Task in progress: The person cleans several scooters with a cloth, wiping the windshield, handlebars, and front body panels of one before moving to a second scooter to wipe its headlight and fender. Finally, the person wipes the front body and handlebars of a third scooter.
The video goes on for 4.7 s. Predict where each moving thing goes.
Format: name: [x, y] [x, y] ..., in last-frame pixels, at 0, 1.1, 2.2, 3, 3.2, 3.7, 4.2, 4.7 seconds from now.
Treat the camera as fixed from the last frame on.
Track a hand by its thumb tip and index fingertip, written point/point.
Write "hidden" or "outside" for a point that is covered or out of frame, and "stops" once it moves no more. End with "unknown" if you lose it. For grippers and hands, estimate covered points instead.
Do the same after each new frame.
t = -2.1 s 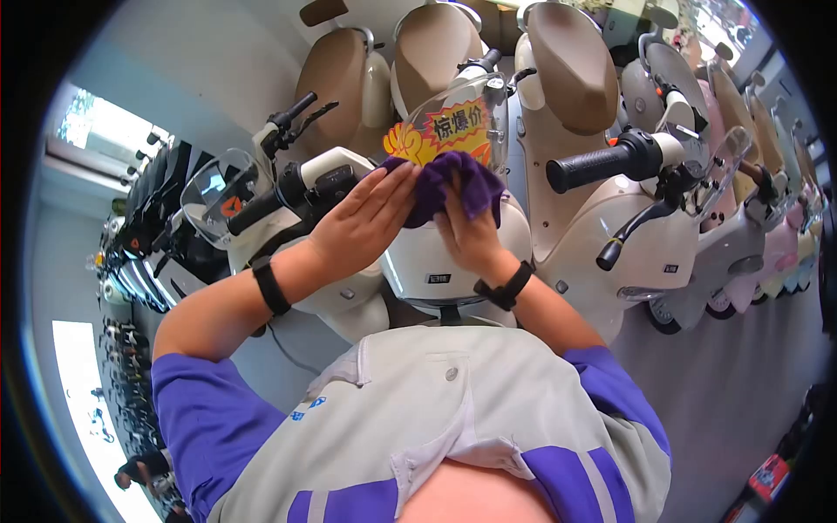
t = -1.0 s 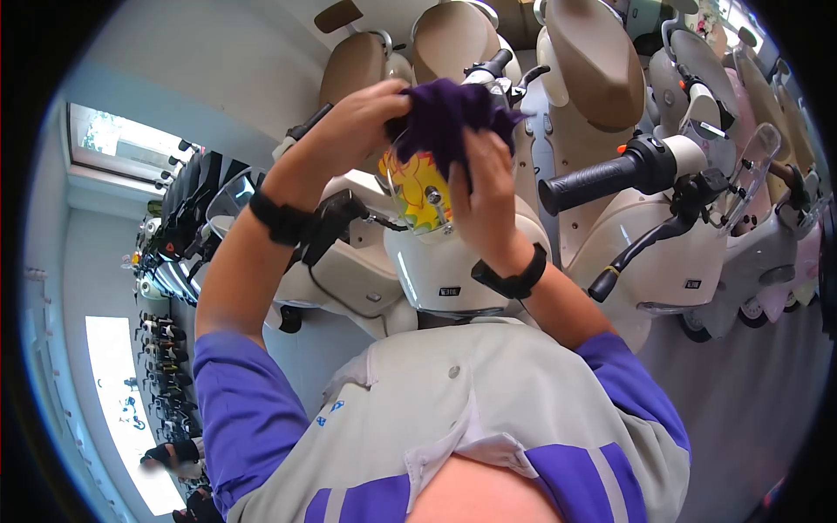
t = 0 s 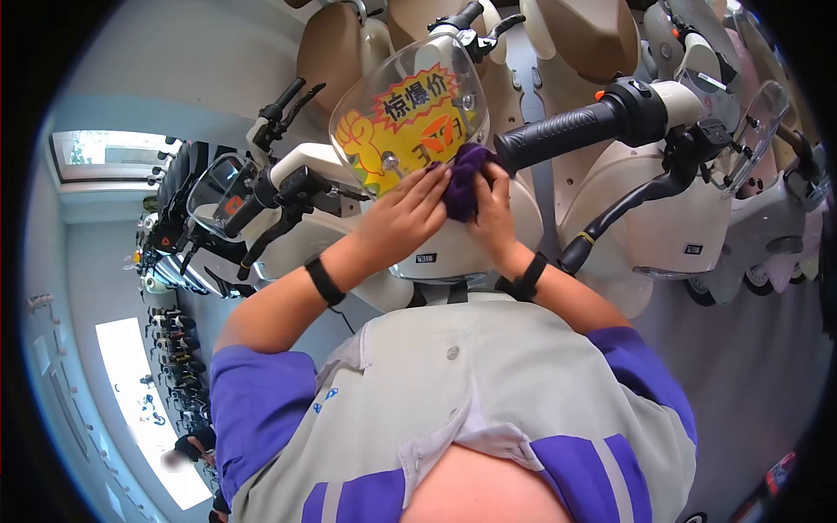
purple cleaning cloth: [467, 180] [461, 235] [372, 230] [397, 224] [387, 229] [456, 240] [363, 249] [246, 262]
left hand: [432, 215]/[429, 203] [416, 258]/[421, 241] [358, 208]/[358, 188] [381, 226]/[377, 195] [374, 245]/[363, 218] [449, 269]/[449, 240] [353, 256]/[343, 240] [240, 276]/[230, 262]
right hand: [463, 199]/[463, 165] [481, 266]/[462, 239] [379, 262]/[374, 226] [392, 258]/[387, 228] [382, 268]/[374, 247] [467, 273]/[475, 247] [386, 255]/[373, 241] [265, 257]/[244, 247]

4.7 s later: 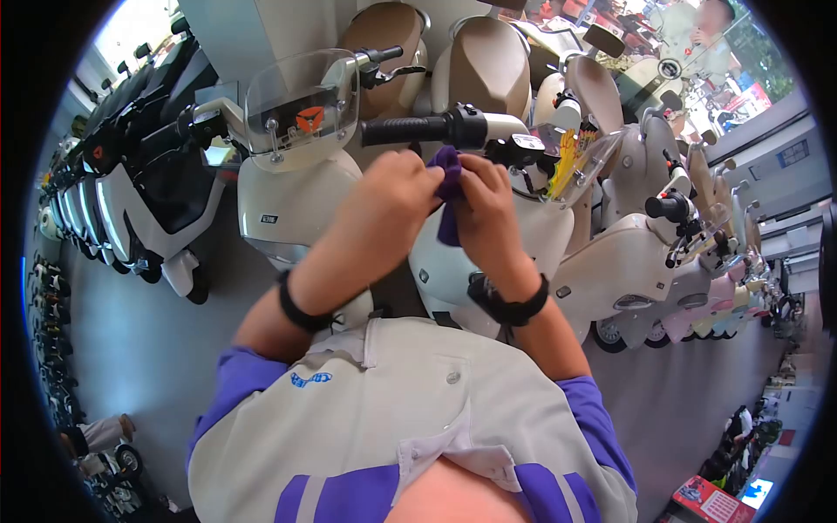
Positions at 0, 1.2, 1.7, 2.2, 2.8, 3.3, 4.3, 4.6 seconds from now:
purple cleaning cloth: [449, 183] [344, 109] [332, 111] [512, 235] [558, 272] [519, 239] [499, 230] [462, 255]
left hand: [427, 196]/[442, 169] [337, 119]/[322, 94] [316, 140]/[294, 114] [488, 250]/[501, 224] [519, 273]/[529, 267] [514, 270]/[515, 245] [451, 235]/[441, 208] [454, 271]/[446, 246]
right hand: [462, 191]/[453, 165] [372, 115]/[361, 93] [384, 117]/[349, 91] [506, 267]/[533, 242] [587, 263]/[593, 256] [518, 259]/[549, 231] [447, 227]/[455, 199] [443, 268]/[436, 246]

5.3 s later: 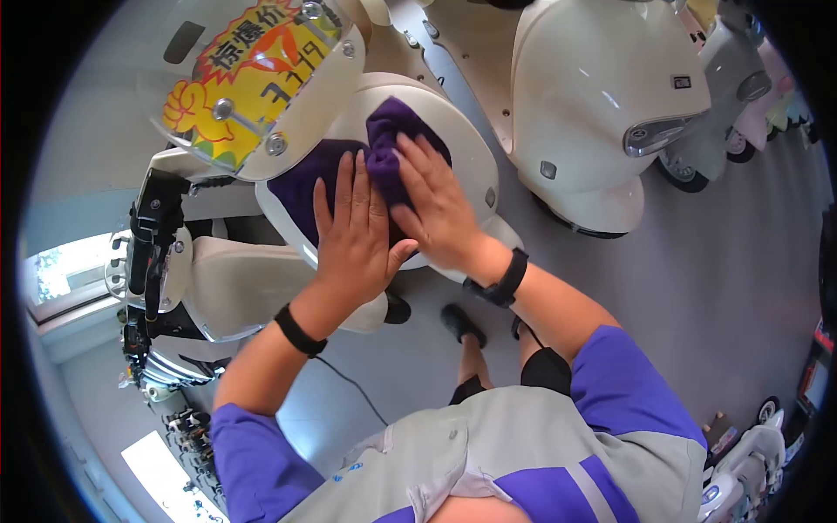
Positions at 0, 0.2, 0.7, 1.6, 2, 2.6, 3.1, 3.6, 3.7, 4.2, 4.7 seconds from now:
purple cleaning cloth: [374, 165] [387, 145] [454, 180] [418, 248] [404, 247] [368, 263] [337, 261] [363, 262] [362, 266] [367, 239] [377, 247]
left hand: [416, 237]/[373, 172] [464, 195]/[430, 135] [461, 228]/[467, 201] [422, 269]/[413, 262] [418, 269]/[386, 260] [404, 269]/[374, 265] [362, 262]/[340, 254] [390, 260]/[372, 250] [376, 273]/[353, 263] [375, 232]/[376, 219] [400, 267]/[383, 255]
right hand: [391, 214]/[396, 154] [435, 163]/[449, 121] [450, 184]/[465, 144] [425, 234]/[441, 216] [422, 241]/[442, 220] [386, 271]/[366, 265] [340, 270]/[327, 261] [377, 282]/[365, 270] [373, 268]/[354, 263] [376, 259]/[375, 254] [417, 256]/[406, 249]

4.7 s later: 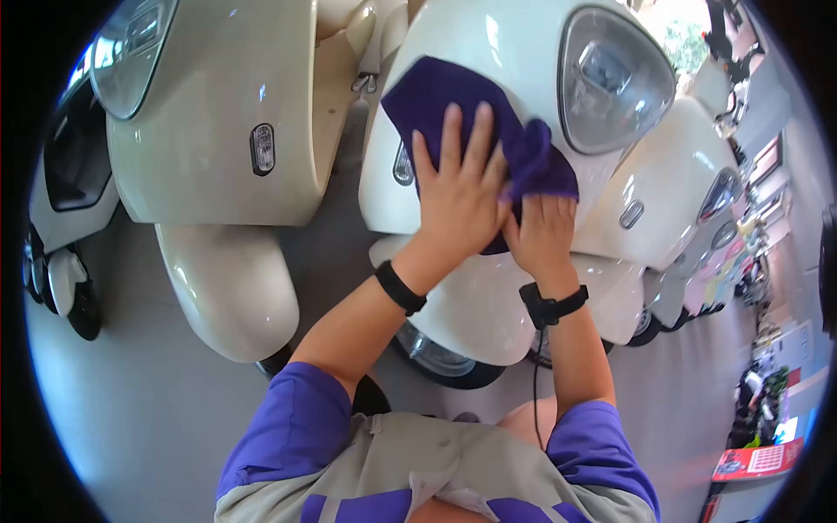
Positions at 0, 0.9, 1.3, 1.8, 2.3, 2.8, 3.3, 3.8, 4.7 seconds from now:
purple cleaning cloth: [487, 137] [573, 195] [561, 231] [552, 249] [530, 313] [499, 318] [469, 331] [407, 276] [400, 260]
left hand: [505, 187]/[496, 149] [550, 223]/[566, 193] [558, 249]/[578, 236] [558, 257]/[574, 242] [515, 338]/[519, 313] [477, 341]/[474, 317] [461, 355]/[451, 323] [385, 282]/[373, 260] [386, 256]/[378, 237]
right hand: [504, 209]/[519, 175] [565, 225]/[579, 206] [549, 244]/[544, 239] [552, 247]/[543, 232] [534, 331]/[538, 310] [504, 338]/[498, 306] [486, 362]/[473, 340] [410, 318]/[390, 289] [400, 311]/[386, 280]

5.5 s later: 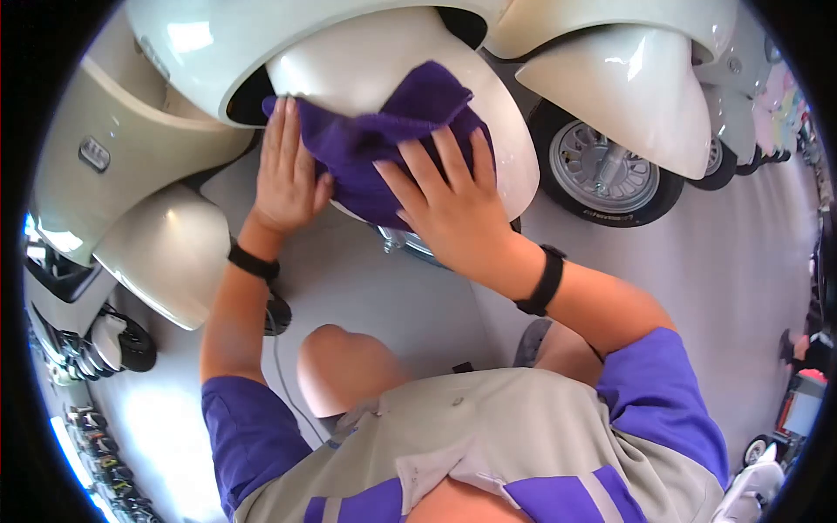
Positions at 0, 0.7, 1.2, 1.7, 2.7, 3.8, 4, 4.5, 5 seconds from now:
purple cleaning cloth: [386, 146] [498, 148] [520, 136] [497, 98] [443, 179] [277, 143] [294, 177] [222, 134] [242, 114]
left hand: [332, 168]/[315, 123] [473, 193]/[490, 133] [507, 205]/[530, 131] [511, 130]/[504, 72] [435, 245]/[419, 212] [295, 169]/[282, 153] [323, 188]/[297, 175] [285, 153]/[248, 141] [314, 152]/[270, 129]
right hand: [408, 213]/[385, 166] [490, 202]/[504, 146] [514, 165]/[512, 134] [507, 78]/[472, 89] [465, 234]/[441, 209] [298, 160]/[272, 135] [316, 206]/[300, 197] [203, 126]/[187, 136] [229, 102]/[207, 107]

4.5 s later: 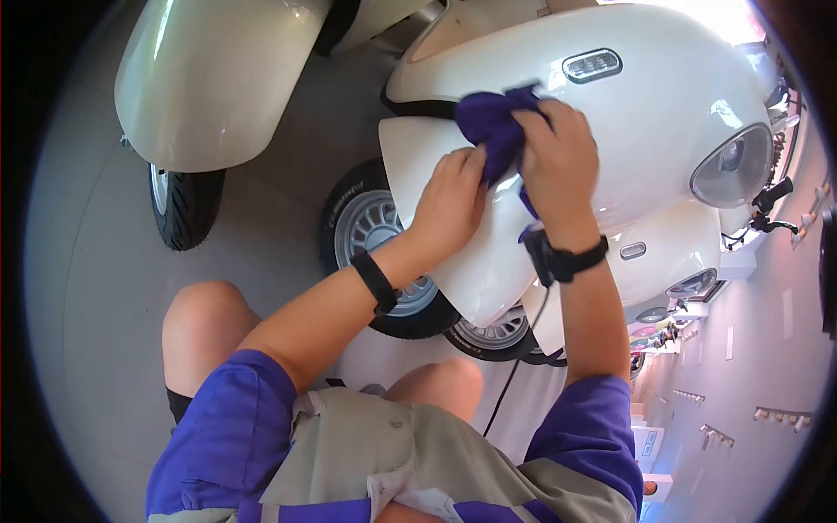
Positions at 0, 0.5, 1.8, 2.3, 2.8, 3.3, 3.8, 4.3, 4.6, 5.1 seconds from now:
purple cleaning cloth: [500, 131] [530, 162] [546, 158] [528, 158] [443, 136] [508, 124] [621, 187] [586, 144] [638, 194] [509, 38]
left hand: [478, 187]/[485, 150] [504, 223]/[516, 185] [504, 223]/[522, 185] [498, 218]/[518, 185] [484, 209]/[498, 177] [493, 202]/[505, 169] [548, 183]/[597, 159] [546, 158]/[574, 117] [620, 211]/[654, 176] [508, 80]/[517, 54]
right hand: [528, 129]/[516, 106] [552, 163]/[555, 147] [574, 168]/[573, 149] [554, 170]/[558, 150] [468, 144]/[467, 136] [535, 135]/[533, 120] [623, 215]/[654, 199] [593, 181]/[607, 150] [619, 224]/[646, 207] [518, 84]/[520, 58]

